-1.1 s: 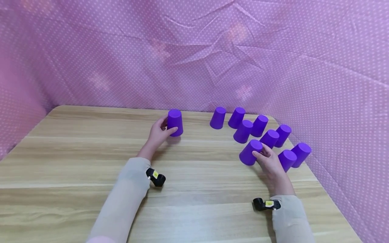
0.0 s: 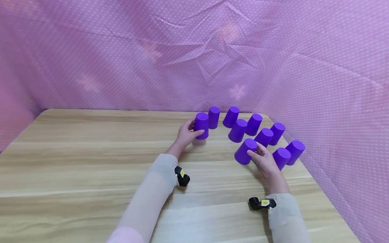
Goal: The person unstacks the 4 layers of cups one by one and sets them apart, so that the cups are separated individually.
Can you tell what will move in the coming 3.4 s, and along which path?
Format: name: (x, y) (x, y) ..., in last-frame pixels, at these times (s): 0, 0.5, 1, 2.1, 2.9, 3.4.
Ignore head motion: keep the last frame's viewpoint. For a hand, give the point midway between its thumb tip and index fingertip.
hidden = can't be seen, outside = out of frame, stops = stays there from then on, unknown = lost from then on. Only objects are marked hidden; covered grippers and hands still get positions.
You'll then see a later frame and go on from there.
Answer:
purple plastic cup: (201, 126) (205, 126) (210, 131) (217, 136) stops
left hand: (197, 124) (202, 124) (207, 129) (213, 135) stops

